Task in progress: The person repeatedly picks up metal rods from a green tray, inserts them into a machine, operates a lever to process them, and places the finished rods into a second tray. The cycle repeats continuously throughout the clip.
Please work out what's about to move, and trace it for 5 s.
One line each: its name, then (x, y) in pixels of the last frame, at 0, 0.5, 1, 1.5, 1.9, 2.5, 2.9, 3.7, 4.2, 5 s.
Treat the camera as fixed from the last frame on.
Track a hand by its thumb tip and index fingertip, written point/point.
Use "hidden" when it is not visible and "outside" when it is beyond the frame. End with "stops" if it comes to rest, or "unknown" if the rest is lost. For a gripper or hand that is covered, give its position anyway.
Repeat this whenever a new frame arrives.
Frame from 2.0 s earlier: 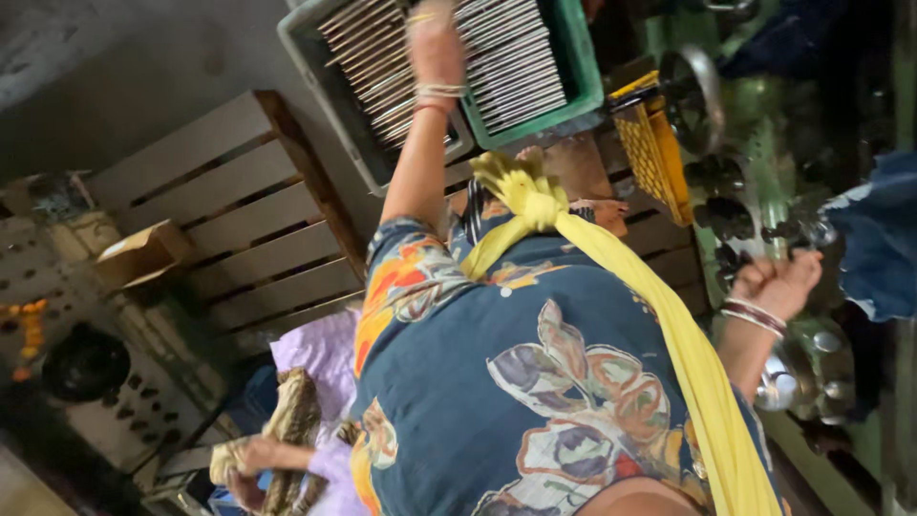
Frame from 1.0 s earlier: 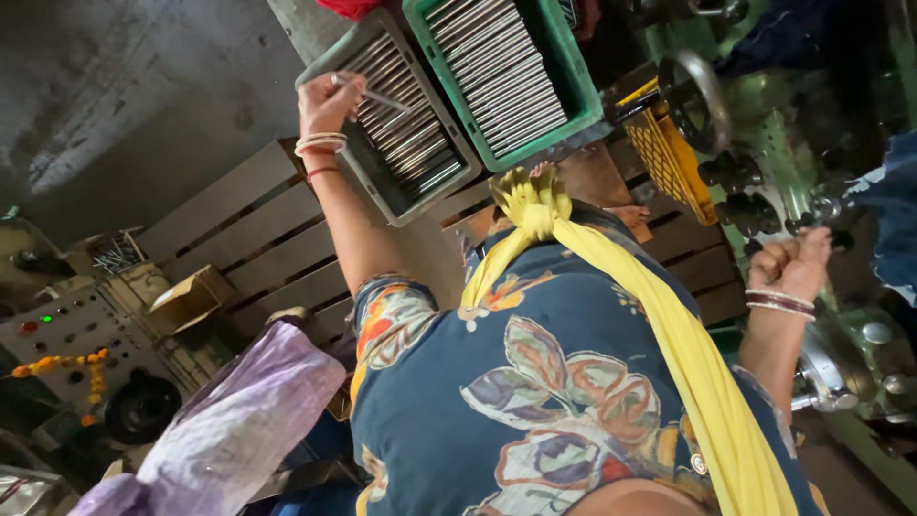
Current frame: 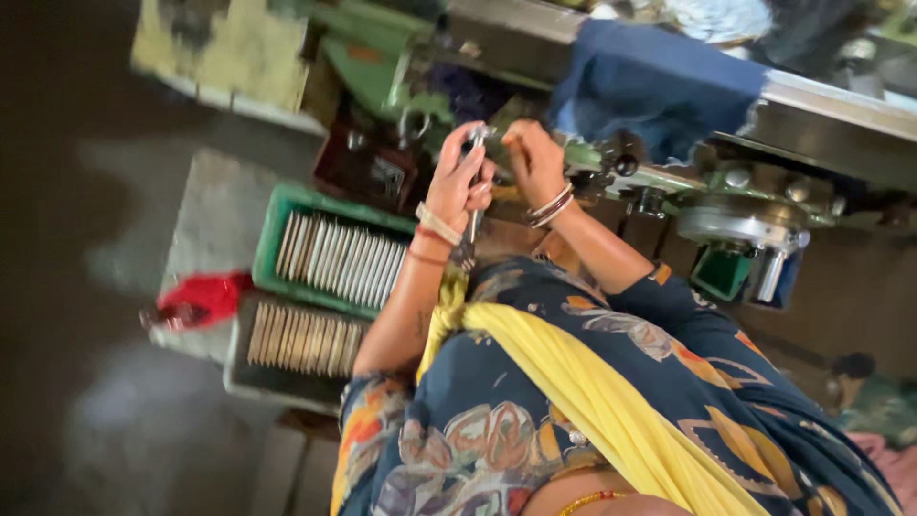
steel rod: (474, 186) (465, 196) (484, 212) (541, 203) (579, 136) outside outside outside outside outside
metal ring clamp (lathe dog): (480, 135) (479, 143) (498, 171) (549, 181) (575, 135) outside outside outside outside outside
left hand: (479, 151)/(477, 129) (483, 146)/(486, 133) (525, 168)/(510, 158) (561, 188)/(537, 185) (612, 117)/(569, 128) outside outside outside outside outside
right hand: (511, 138)/(512, 139) (506, 153)/(506, 151) (512, 171)/(511, 201) (551, 185)/(543, 204) (665, 192)/(659, 194) outside outside outside outside outside

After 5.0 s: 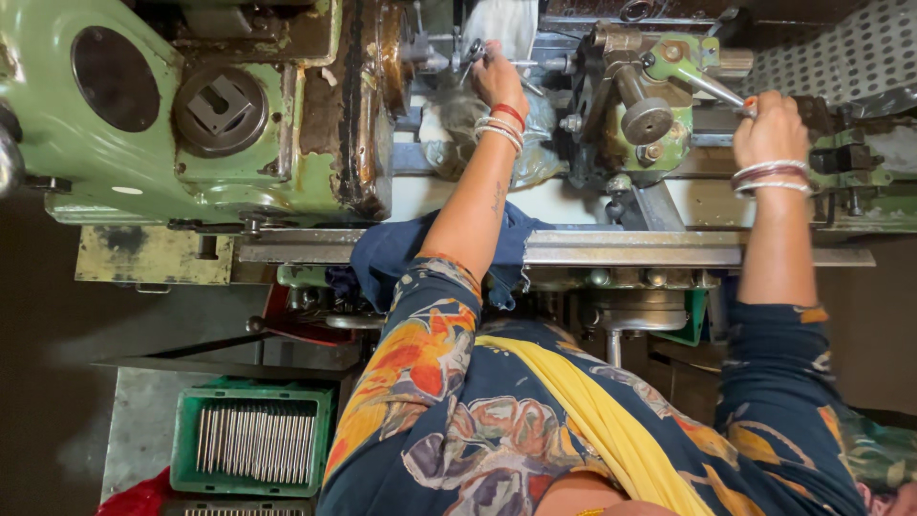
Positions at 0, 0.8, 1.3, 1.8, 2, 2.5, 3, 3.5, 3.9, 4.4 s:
steel rod: (514, 75) (498, 74) (498, 68) (494, 62) (494, 62) hidden hidden hidden hidden hidden
steel rod: (509, 63) (494, 94) (500, 87) (518, 101) (537, 96) (205, 298) (295, 404) (231, 451) (253, 420) outside
metal ring clamp (lathe dog): (476, 52) (464, 63) (453, 65) (451, 62) (451, 62) hidden hidden hidden hidden hidden
metal ring clamp (lathe dog): (456, 62) hidden hidden hidden hidden (206, 286) (398, 308) (374, 339) (395, 271) (479, 272)
left hand: (487, 29)/(494, 37) (469, 40)/(482, 55) (449, 34)/(465, 34) (541, 86)/(521, 86) (544, 101)/(524, 82) (228, 276)/(221, 278) (404, 312)/(379, 298) (378, 324)/(357, 311) (347, 335)/(335, 334) (229, 477)/(204, 471)
right hand: (753, 114)/(754, 105) (768, 103)/(767, 98) (736, 137)/(738, 122) unknown

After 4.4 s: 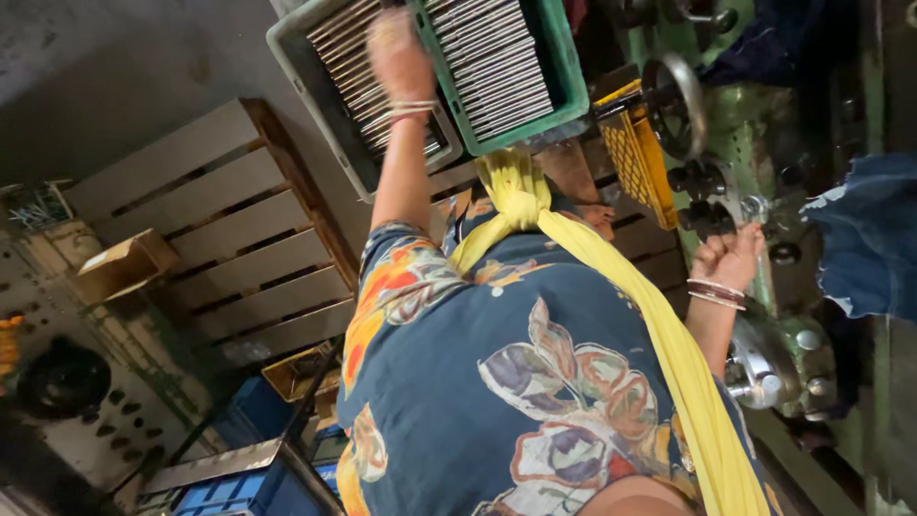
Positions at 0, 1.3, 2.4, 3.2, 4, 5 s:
steel rod: hidden (633, 97) (654, 123) (602, 49) (724, 138) outside
metal ring clamp (lathe dog): (754, 209) (706, 156) (687, 172) (604, 50) (728, 136) outside
left hand: (413, 31)/outside (628, 100)/(647, 81) (683, 175)/(710, 152) (641, 64)/(599, 56) (778, 148)/(738, 136) outside
right hand: (759, 223)/(750, 232) (715, 172)/(700, 180) (680, 161)/(664, 175) (648, 206)/(636, 211) (734, 254)/(737, 248) outside

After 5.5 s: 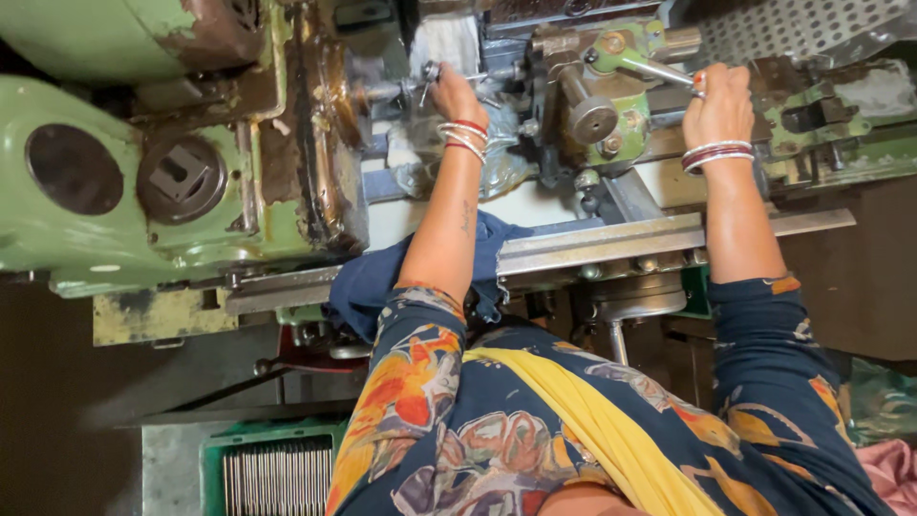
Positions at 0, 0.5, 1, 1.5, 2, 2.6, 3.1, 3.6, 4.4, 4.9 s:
machine lever with black knob: (659, 70) (661, 69) (666, 66) (669, 66) (669, 68) (682, 62) (673, 70) (671, 62) (679, 61) (679, 61)
steel rod: (476, 77) (476, 77) (478, 76) (471, 77) (470, 115) (469, 108) (467, 100) (465, 97) (469, 100) (403, 138)
steel rod: (471, 92) (470, 91) (474, 90) (477, 89) (463, 89) (456, 87) (457, 79) stops
metal ring clamp (lathe dog): (407, 90) (407, 90) (411, 90) (411, 90) hidden hidden hidden hidden hidden (410, 139)
metal ring clamp (lathe dog): (431, 73) (431, 73) (432, 72) (433, 70) (421, 83) (418, 86) (414, 86) (411, 85) (418, 81) (418, 81)
left hand: (436, 52)/(443, 64) (437, 54)/(442, 69) (438, 50)/(443, 63) (446, 45)/(457, 56) (420, 57)/(439, 54) (417, 62)/(436, 61) (405, 55)/(428, 50) (403, 50)/(425, 48) (491, 81)/(482, 87) (430, 137)/(399, 115)
right hand: (704, 86)/(704, 80) (709, 97)/(708, 83) (715, 96)/(711, 83) (717, 87)/(714, 80) (713, 96)/(710, 87) (729, 70)/(720, 69) (694, 108)/(691, 90) (710, 73)/(705, 72) unknown

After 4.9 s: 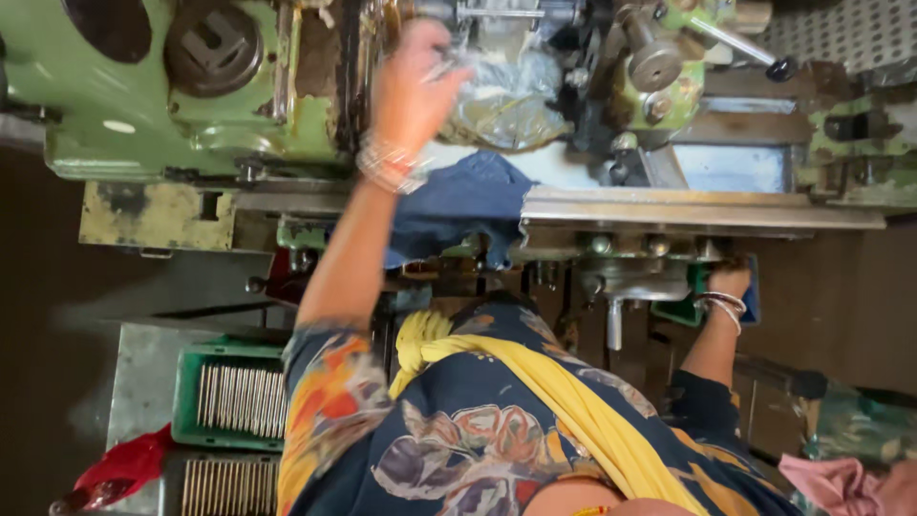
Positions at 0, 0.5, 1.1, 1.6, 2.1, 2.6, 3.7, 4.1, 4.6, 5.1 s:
steel rod: (437, 64) (337, 284) (360, 300) (340, 307) (340, 311) (335, 315) (264, 394) hidden hidden hidden
steel rod: hidden hidden hidden hidden hidden hidden hidden hidden (239, 480) (352, 315)
metal ring clamp (lathe dog): (447, 60) (338, 277) (391, 270) (385, 298) (384, 288) (365, 296) (459, 233) (472, 235) (456, 245) (356, 290)
left hand: (462, 74)/(436, 43) (347, 273)/(329, 266) (389, 278)/(363, 262) (385, 294)/(363, 277) (373, 295)/(359, 281) (376, 295)/(346, 282) (274, 391)/(269, 371) (290, 478)/(273, 472) (244, 466)/(258, 464) (361, 313)/(335, 284)
right hand: (700, 257)/(697, 261) (466, 294)/(467, 292) (405, 261)/(406, 267) (388, 287)/(396, 299) (389, 272)/(397, 284) (372, 286)/(378, 296) (475, 238)/(476, 246) (486, 240)/(489, 248) (465, 245)/(466, 255) (386, 289)/(385, 299)

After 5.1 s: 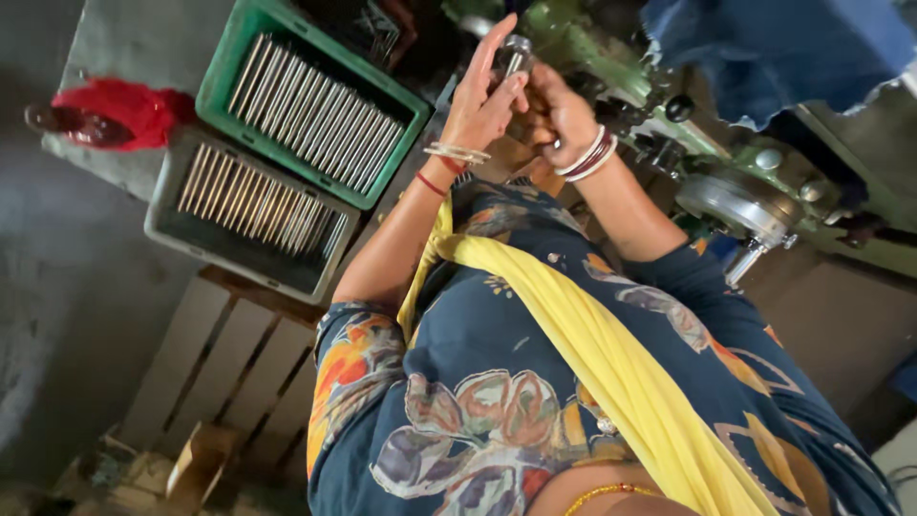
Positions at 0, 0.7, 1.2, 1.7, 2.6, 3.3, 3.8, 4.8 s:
steel rod: (507, 79) (512, 73) (521, 98) outside outside outside outside outside
metal ring clamp (lathe dog): (517, 49) (532, 73) (541, 144) (635, 23) outside outside outside outside
left hand: (521, 82)/(511, 24) (558, 84)/(546, 36) (567, 141)/(563, 131) outside outside outside outside outside
right hand: (540, 70)/(531, 82) (553, 79)/(553, 91) (546, 139)/(540, 161) outside outside outside outside outside

